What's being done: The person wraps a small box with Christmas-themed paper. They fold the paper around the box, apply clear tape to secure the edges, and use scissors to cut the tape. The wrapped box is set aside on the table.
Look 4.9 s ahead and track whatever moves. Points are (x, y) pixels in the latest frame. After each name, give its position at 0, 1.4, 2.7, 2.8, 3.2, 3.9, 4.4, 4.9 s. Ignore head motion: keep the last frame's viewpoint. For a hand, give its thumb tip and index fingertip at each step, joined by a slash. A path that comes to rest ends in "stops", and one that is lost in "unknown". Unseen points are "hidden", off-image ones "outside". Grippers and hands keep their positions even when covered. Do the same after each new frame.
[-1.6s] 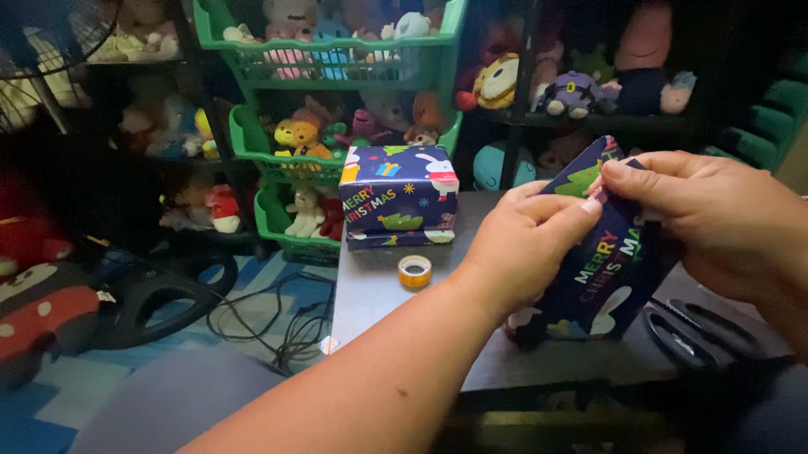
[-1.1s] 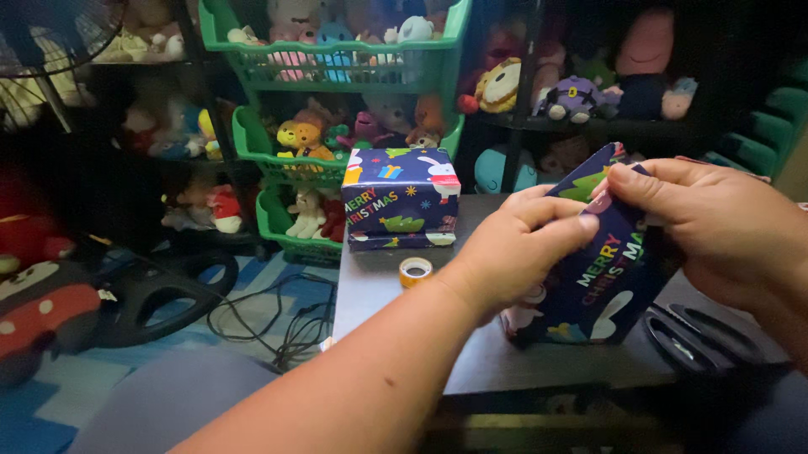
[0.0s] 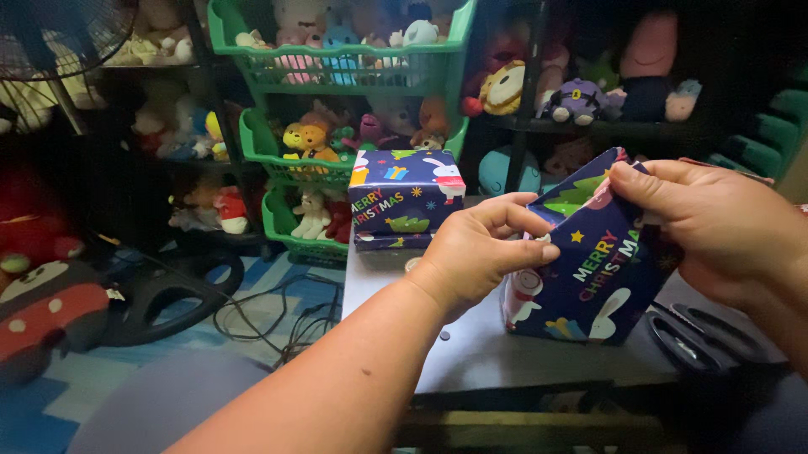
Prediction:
left hand: (551, 253)/(547, 237) (556, 244)/(550, 238) (566, 222)/(557, 239) (575, 216)/(563, 230) (571, 220)/(564, 221) (604, 187)/(592, 197) (596, 196)/(592, 208) (596, 207)/(576, 187)
right hand: (621, 168)/(600, 200) (625, 170)/(604, 206) (642, 194)/(632, 196) (641, 204)/(627, 214) (636, 205)/(624, 221) (643, 187)/(645, 186) (631, 207)/(621, 199) (631, 200)/(619, 206)

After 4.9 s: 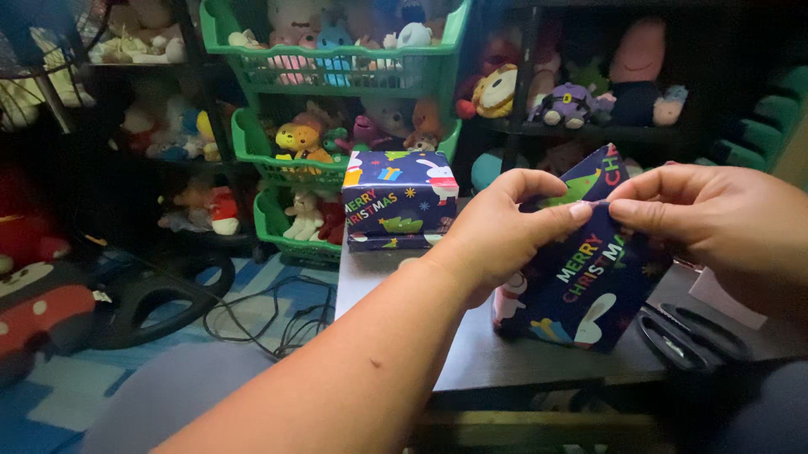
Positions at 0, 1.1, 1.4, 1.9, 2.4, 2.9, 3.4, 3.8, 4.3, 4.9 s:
box in navy Christmas paper: (582, 270) (590, 278) (590, 279) (588, 277) (588, 279) (588, 280) (587, 287) (593, 290) stops
left hand: (586, 212)/(567, 192) (586, 215)/(580, 232) (580, 226)/(549, 215) (576, 233)/(519, 187) (576, 234)/(524, 188) (568, 243)/(565, 242) (580, 234)/(567, 220) (587, 241)/(587, 234) (594, 242)/(591, 240) (590, 256)/(553, 273)
right hand: (620, 205)/(608, 211) (622, 216)/(623, 213) (623, 213)/(622, 210) (612, 224)/(626, 199) (606, 228)/(598, 229) (612, 226)/(602, 228) (603, 232)/(593, 232) (602, 226)/(587, 232) (613, 204)/(610, 202) (621, 196)/(621, 192)

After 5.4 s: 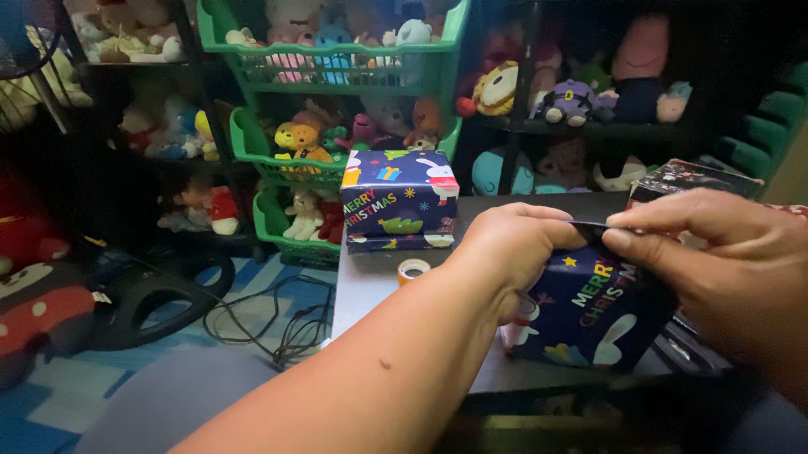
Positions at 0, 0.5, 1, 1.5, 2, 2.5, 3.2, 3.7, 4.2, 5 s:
left hand: (580, 236)/(572, 223) (563, 252)/(572, 218) (569, 288)/(576, 229) (572, 287)/(576, 243) (571, 284)/(572, 248) (571, 284)/(570, 221) (574, 240)/(570, 224) (581, 242)/(579, 212) (581, 236)/(583, 217) (587, 233)/(573, 215)
right hand: (620, 234)/(619, 227) (610, 269)/(605, 251) (610, 273)/(607, 257) (673, 229)/(676, 178) (628, 313)/(609, 239) (631, 303)/(610, 240) (621, 228)/(615, 217) (616, 229)/(609, 221) (614, 186)/(611, 182) (571, 214)/(576, 196)

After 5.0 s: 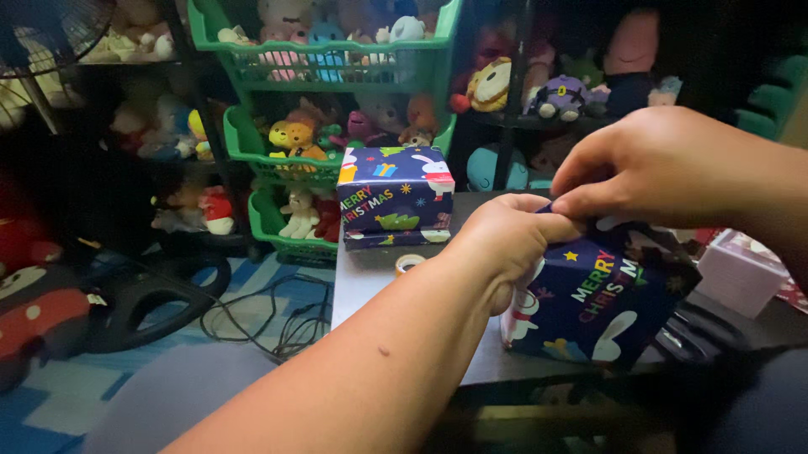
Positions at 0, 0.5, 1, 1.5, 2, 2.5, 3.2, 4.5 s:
left hand: (582, 227)/(567, 210) (582, 229)/(555, 210) (581, 224)/(546, 206) (583, 228)/(577, 221) (583, 225)/(554, 212) (581, 226)/(568, 214) (577, 230)/(551, 216) (607, 200)/(597, 219)
right hand: (566, 209)/(570, 191) (565, 210)/(555, 203) (568, 200)/(574, 185) (540, 220)/(535, 213) (592, 179)/(601, 171) (619, 219)/(608, 235) (609, 224)/(601, 222) (627, 178)/(612, 159)

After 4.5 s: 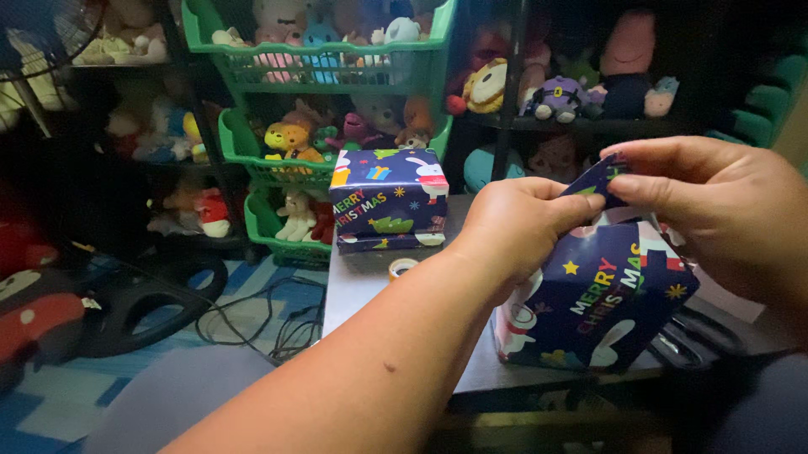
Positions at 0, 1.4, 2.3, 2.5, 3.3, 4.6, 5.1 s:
box in navy Christmas paper: (593, 285) (594, 285) (591, 286) (591, 282) (602, 284) (598, 288) (574, 292)
left hand: (607, 200)/(597, 220) (594, 186)/(600, 187) (599, 177)/(594, 184) (616, 216)/(587, 235) (624, 230)/(576, 173) (584, 233)/(558, 214) (596, 263)/(585, 213)
right hand: (628, 178)/(612, 159) (624, 187)/(615, 179) (611, 186)/(605, 185) (611, 188)/(611, 183) (604, 188)/(605, 181) (613, 206)/(608, 199) (609, 257)/(603, 243)

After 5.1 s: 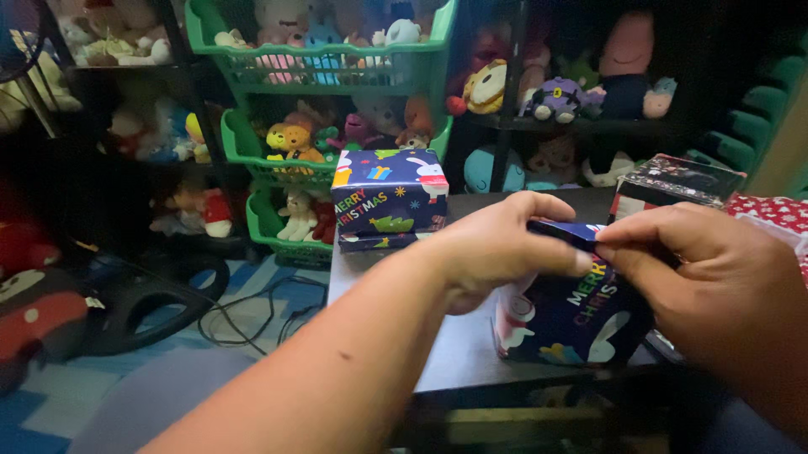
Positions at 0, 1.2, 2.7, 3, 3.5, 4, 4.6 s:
box in navy Christmas paper: (576, 294) (588, 291) (569, 272) (553, 275) (552, 268) (560, 270) (582, 269)
roll of clear yellowish tape: (409, 271) (409, 271) (409, 271) (409, 271) (429, 251) (579, 164) (580, 202)
left hand: (598, 265)/(587, 215) (587, 281)/(585, 251) (581, 274)/(562, 230) (495, 243)/(457, 220) (434, 260)/(427, 257) (572, 201)/(558, 183) (581, 235)/(569, 212)
right hand: (611, 259)/(605, 245) (648, 251)/(633, 227) (610, 265)/(605, 225) (610, 265)/(603, 233) (605, 257)/(589, 221) (597, 256)/(586, 222) (640, 192)/(618, 188)

